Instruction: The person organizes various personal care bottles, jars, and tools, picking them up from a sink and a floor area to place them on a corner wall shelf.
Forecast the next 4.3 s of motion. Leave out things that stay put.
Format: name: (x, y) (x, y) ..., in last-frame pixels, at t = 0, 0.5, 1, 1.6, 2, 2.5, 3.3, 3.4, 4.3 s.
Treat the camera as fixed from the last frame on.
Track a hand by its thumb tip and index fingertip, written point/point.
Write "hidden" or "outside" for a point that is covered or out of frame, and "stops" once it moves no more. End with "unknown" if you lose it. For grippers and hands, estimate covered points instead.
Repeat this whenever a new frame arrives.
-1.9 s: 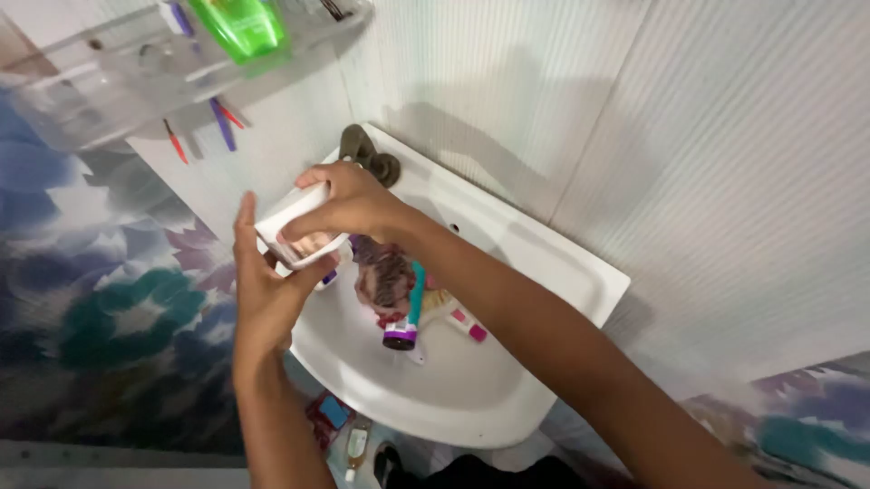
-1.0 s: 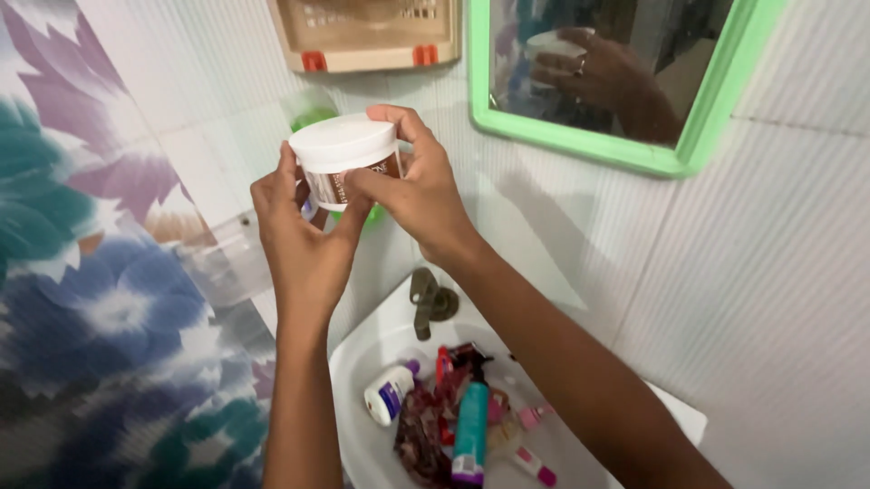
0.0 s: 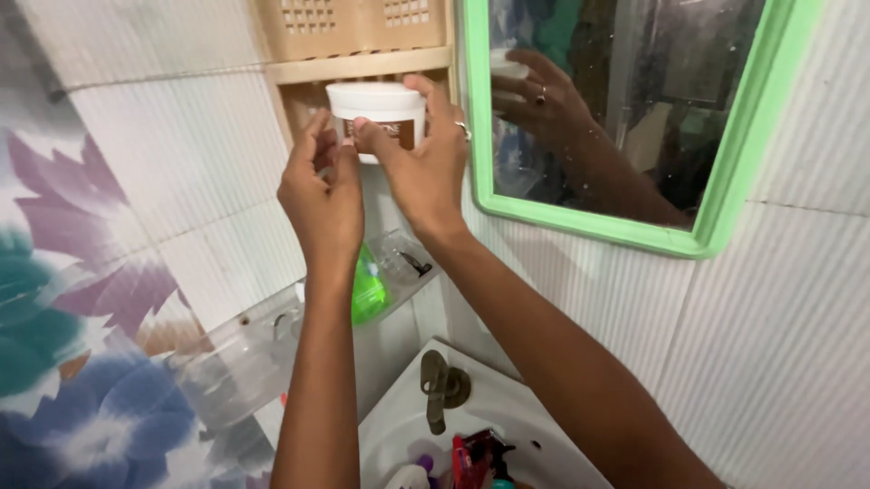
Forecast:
white cream jar with brown label: (377, 120) (360, 110) (363, 99) stops
teal shampoo bottle with black pump: (503, 484) (503, 484) (503, 484) (503, 484) (503, 484) (503, 484) outside outside outside
left hand: (348, 143)/(323, 111) (354, 138)/(337, 108) (355, 165)/(347, 126) (370, 323)/(379, 293) (405, 420)/(408, 395) outside/(442, 480) outside outside (425, 488)/(432, 469)
right hand: (363, 128)/(408, 86) (378, 115)/(395, 75) (387, 152)/(395, 125) (389, 308)/(378, 286) (425, 413)/(414, 392) outside outside outside outside/(439, 458)

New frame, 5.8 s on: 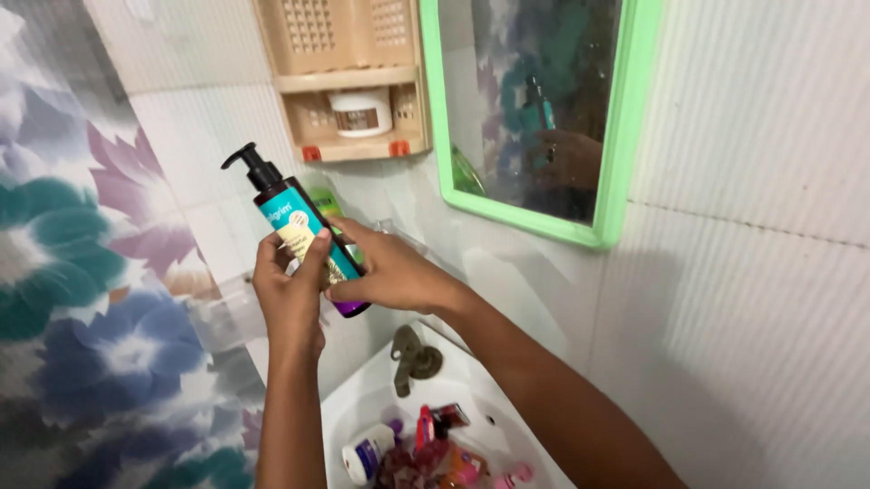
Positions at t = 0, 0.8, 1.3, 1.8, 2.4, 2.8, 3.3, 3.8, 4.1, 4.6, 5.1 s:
teal shampoo bottle with black pump: (303, 234) (290, 7) outside outside outside outside outside (220, 76) (198, 166) (178, 256) (182, 259)
left hand: (322, 235)/(303, 229) (326, 77)/(275, 7) outside outside (293, 14)/(266, 0) (293, 36)/(270, 29) (278, 42)/(256, 42) (263, 114)/(235, 111) (237, 196)/(204, 191) (214, 278)/(179, 271) (213, 285)/(172, 273)
right hand: (339, 297)/(327, 221) (318, 100)/(322, 56) outside outside (297, 30)/(300, 8) (297, 47)/(300, 34) (278, 60)/(288, 42) (246, 135)/(247, 94) (228, 212)/(227, 186) (217, 288)/(212, 264) (213, 293)/(209, 270)

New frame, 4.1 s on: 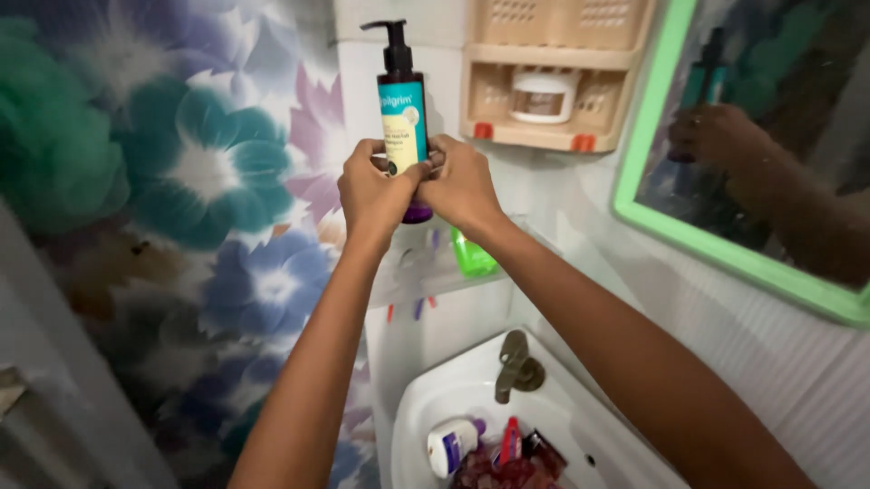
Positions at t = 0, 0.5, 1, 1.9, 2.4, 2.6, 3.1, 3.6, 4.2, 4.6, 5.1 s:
teal shampoo bottle with black pump: (404, 129) (354, 210) (355, 214) (371, 254) stops
red toothpaste tube: (510, 447) (510, 447) (510, 447) (510, 447) (510, 447) (510, 447) (510, 447) (510, 447) outside (513, 428) (471, 308)
left hand: (425, 165)/(393, 153) (377, 239)/(347, 224) (374, 244)/(341, 224) (367, 256)/(348, 249) (407, 336)/(413, 321) (431, 374)/(439, 360) (446, 441)/(446, 419) (474, 456)/(480, 436) (480, 476)/(485, 444) (464, 402)/(475, 374) (442, 313)/(461, 284)
right hand: (414, 180)/(416, 152) (375, 248)/(373, 223) (371, 252)/(370, 228) (370, 266)/(401, 230) (414, 335)/(419, 308) (440, 380)/(444, 358) (461, 437)/(458, 422) (481, 451)/(493, 444) (483, 458)/(483, 451) (486, 362)/(481, 351) (487, 299)/(469, 276)

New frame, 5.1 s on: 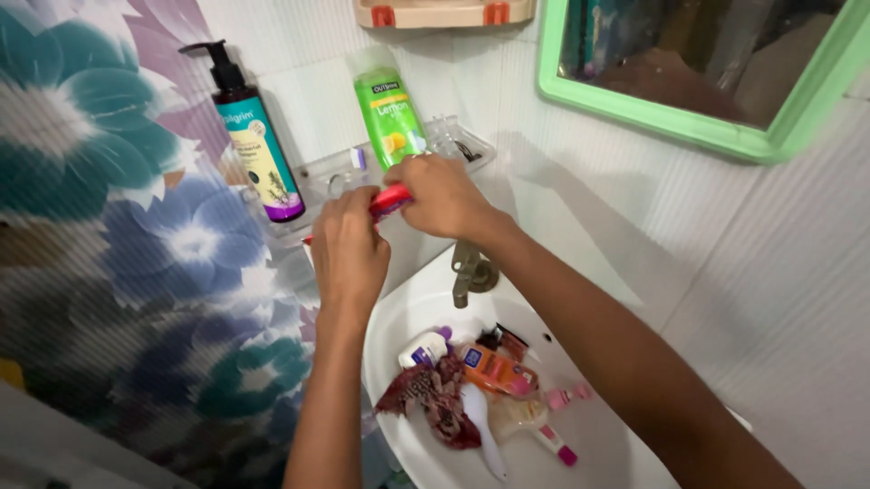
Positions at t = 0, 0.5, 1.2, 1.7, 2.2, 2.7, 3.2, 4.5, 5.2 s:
red toothpaste tube: (377, 208) (343, 162) (344, 172) (359, 182) stops
orange face wash bottle with purple cap: (495, 369) (495, 369) (495, 369) (495, 369) (495, 369) (484, 387) (488, 352) (452, 96) (462, 93)
left hand: (364, 225)/(376, 191) (346, 193)/(343, 176) (379, 167)/(382, 149) (393, 221)/(398, 198) (440, 340)/(450, 318) (455, 370)/(458, 355) (462, 347)/(448, 344) (466, 137)/(435, 109) (459, 131)/(448, 103)
right hand: (412, 204)/(390, 185) (382, 172)/(368, 142) (390, 160)/(410, 101) (415, 198)/(427, 164) (459, 340)/(459, 330) (491, 392)/(491, 373) (489, 380)/(500, 343) (465, 152)/(477, 129) (471, 121)/(467, 112)

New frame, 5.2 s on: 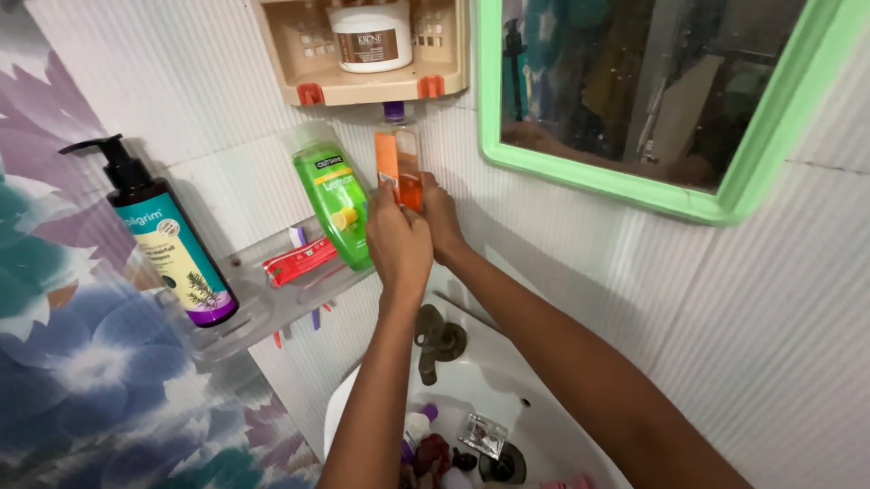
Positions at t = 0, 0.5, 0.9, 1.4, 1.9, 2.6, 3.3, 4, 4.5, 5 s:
orange face wash bottle with purple cap: (400, 163) (396, 165) (401, 167) (404, 183) stops
clear bottle with pink pump: (546, 485) (546, 485) (546, 485) (546, 485) (546, 485) outside outside outside (434, 339) outside
left hand: (403, 209)/(388, 180) (411, 211)/(391, 188) (413, 216)/(393, 194) (419, 245)/(409, 222) (440, 369)/(441, 348) (451, 483)/(455, 468) outside outside/(414, 464) (391, 359)/(400, 326) (372, 102)/(317, 31)
right hand: (413, 191)/(407, 182) (408, 203)/(408, 181) (411, 207)/(417, 183) (418, 246)/(427, 217) (450, 369)/(451, 357) outside outside outside (438, 393)/(461, 275) (379, 65)/outside

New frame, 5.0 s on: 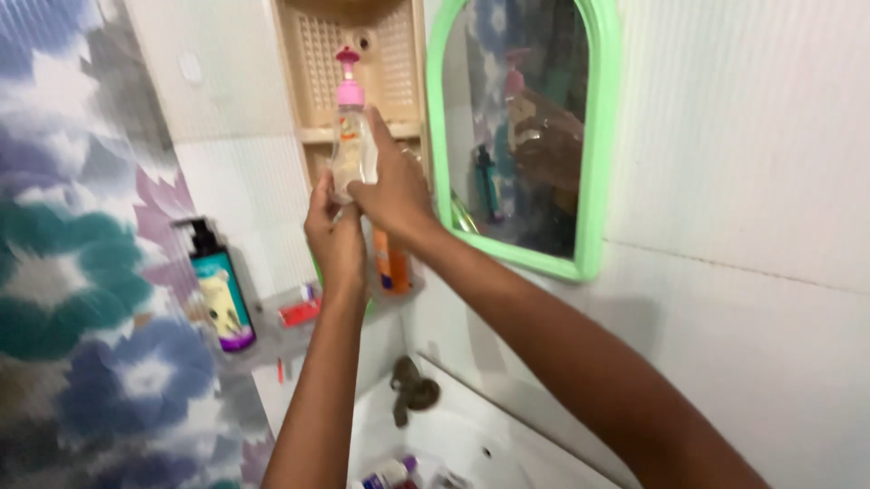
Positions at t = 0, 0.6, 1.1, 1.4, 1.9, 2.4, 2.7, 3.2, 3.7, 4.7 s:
clear bottle with pink pump: (352, 149) outside outside outside outside outside outside outside outside hidden
left hand: (354, 205)/(330, 170) (292, 7)/outside outside outside outside outside outside (292, 4)/outside (285, 106)/(312, 77) (347, 346)/(365, 309)
right hand: (356, 187)/(378, 104) outside outside outside outside outside outside outside (300, 94)/(308, 85) (361, 340)/(367, 311)

